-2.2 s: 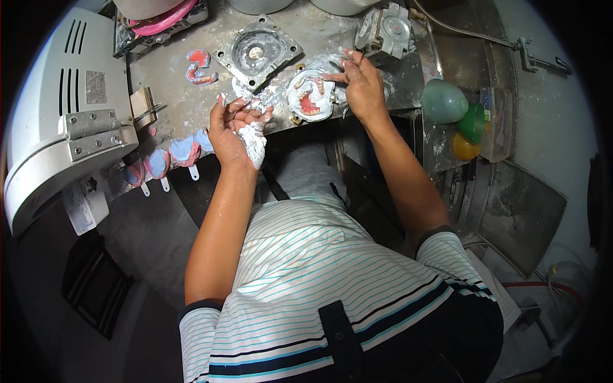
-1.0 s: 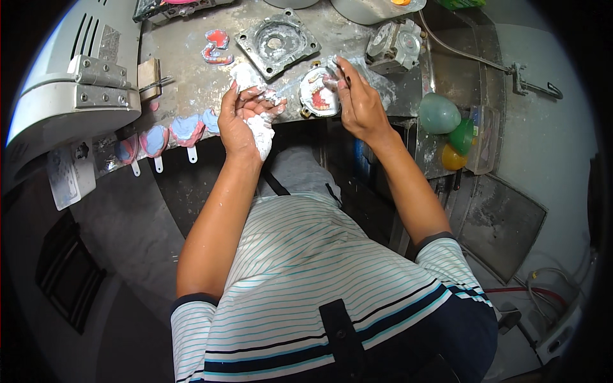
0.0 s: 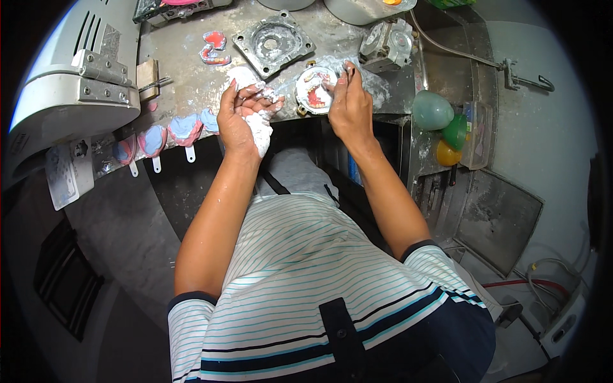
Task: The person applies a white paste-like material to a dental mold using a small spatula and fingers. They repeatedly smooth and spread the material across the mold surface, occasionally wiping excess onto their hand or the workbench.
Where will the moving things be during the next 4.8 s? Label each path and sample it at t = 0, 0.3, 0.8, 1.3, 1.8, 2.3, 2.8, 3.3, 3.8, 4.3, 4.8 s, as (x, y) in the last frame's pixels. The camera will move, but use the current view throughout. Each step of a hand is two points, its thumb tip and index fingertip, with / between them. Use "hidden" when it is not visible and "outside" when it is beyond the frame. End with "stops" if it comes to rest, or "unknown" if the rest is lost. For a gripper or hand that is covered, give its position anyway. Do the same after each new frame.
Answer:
lump of white paste: (260, 131) (262, 129) (261, 129) (259, 131) (260, 122) (259, 129) (258, 129) (262, 131) (262, 133) (268, 120) (268, 132)
left hand: (230, 84)/(250, 90) (234, 82)/(255, 89) (229, 82)/(252, 89) (227, 84)/(251, 89) (225, 79)/(245, 82) (226, 89)/(241, 97) (225, 89)/(241, 97) (230, 90)/(253, 96) (232, 95)/(257, 98) (221, 90)/(259, 82) (214, 112)/(243, 98)
right hand: (338, 81)/(346, 65) (332, 71)/(341, 49) (323, 72)/(315, 47) (348, 56)/(342, 35) (321, 134)/(324, 104) (333, 101)/(343, 77) (332, 98)/(343, 73) (332, 89)/(340, 64) (331, 86)/(340, 57) (309, 142)/(310, 108) (377, 53)/(364, 56)

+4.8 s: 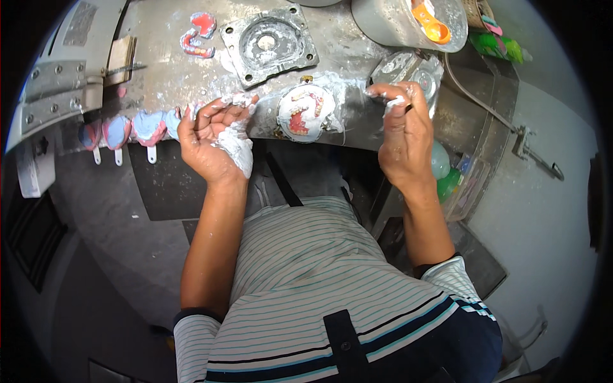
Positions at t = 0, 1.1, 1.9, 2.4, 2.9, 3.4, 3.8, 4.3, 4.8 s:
small metal spatula: hidden (344, 97) (358, 98) (361, 171) (355, 98) (352, 94) (352, 104) (325, 104) (323, 99)
lump of white paste: (237, 148) (259, 183) (259, 186) (263, 171) (259, 178) (257, 177) (255, 176) stops
left hand: (181, 114)/(217, 101) (198, 181)/(225, 157) (199, 181)/(225, 157) (197, 157)/(220, 141) (199, 166)/(223, 150) unknown
right hand: (391, 98)/(374, 91) (351, 100)/(340, 95) (361, 100)/(355, 98) (367, 167)/(359, 163) (355, 100)/(352, 92) (347, 93)/(346, 89) (352, 101)/(350, 97) (317, 113)/(302, 97) (322, 107)/(316, 94)

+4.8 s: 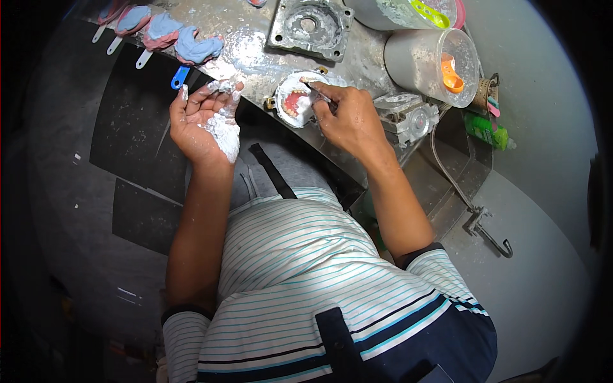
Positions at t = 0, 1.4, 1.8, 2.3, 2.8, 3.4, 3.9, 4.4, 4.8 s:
small metal spatula: (325, 98) (356, 112) (348, 113) (359, 108) (343, 115) (259, 151) (327, 123) (321, 127) (327, 118)
lump of white paste: (225, 134) (214, 131) (212, 135) (216, 132) (217, 130) (230, 118) (220, 122) stops
left hand: (178, 93)/(210, 89) (181, 79)/(204, 87) (169, 89)/(199, 91) (173, 88)/(204, 88) (180, 85)/(209, 87) (190, 58)/(221, 59) (183, 70)/(211, 73) (184, 72)/(211, 73) (183, 75)/(209, 78)
right hand: (322, 103)/(319, 92) (349, 116)/(352, 100) (357, 118)/(345, 103) (353, 110)/(352, 98) (335, 114)/(339, 104) (279, 182)/(276, 164) (324, 122)/(326, 111) (314, 125)/(314, 111) (321, 115)/(322, 106)

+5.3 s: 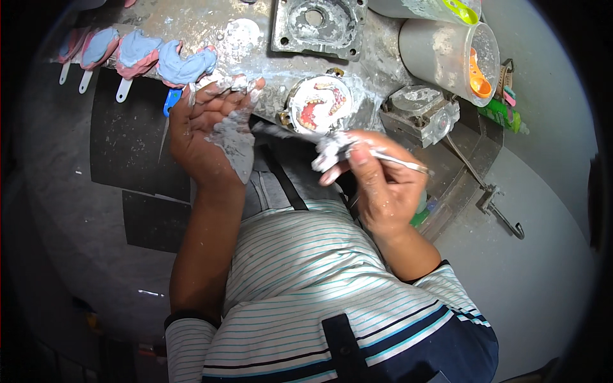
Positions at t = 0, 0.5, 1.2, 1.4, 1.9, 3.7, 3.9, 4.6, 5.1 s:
small metal spatula: (345, 146) (376, 147) (358, 132) (350, 134) (343, 145) hidden hidden hidden hidden
lump of white paste: (235, 144) (231, 149) (215, 143) (214, 144) (210, 147) (208, 151) (204, 166) (202, 195) (201, 180)
left hand: (179, 97)/(215, 85) (207, 99)/(237, 98) (191, 97)/(228, 91) (192, 99)/(228, 95) (185, 101)/(222, 98) (161, 93)/(199, 85) (155, 108)/(194, 98) (141, 170)/(168, 146) (138, 143)/(171, 122)
right hand: (352, 153)/(342, 134) (381, 146)/(374, 135) (340, 119)/(345, 115) (340, 122)/(344, 120) (341, 141)/(344, 136) (351, 132)/(368, 102) (306, 132)/(323, 71) (324, 97)/(299, 62) (353, 120)/(368, 74)

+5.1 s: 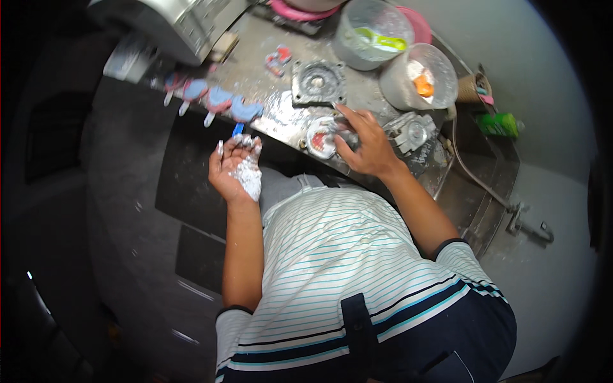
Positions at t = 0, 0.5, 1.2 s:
lump of white paste: (248, 177) (368, 159) (438, 166)
left hand: (215, 147)/(235, 139) (387, 101)/(385, 125) (446, 137)/(454, 160)
right hand: (341, 140)/(338, 107) (517, 219)/(513, 221) (489, 204)/(489, 203)

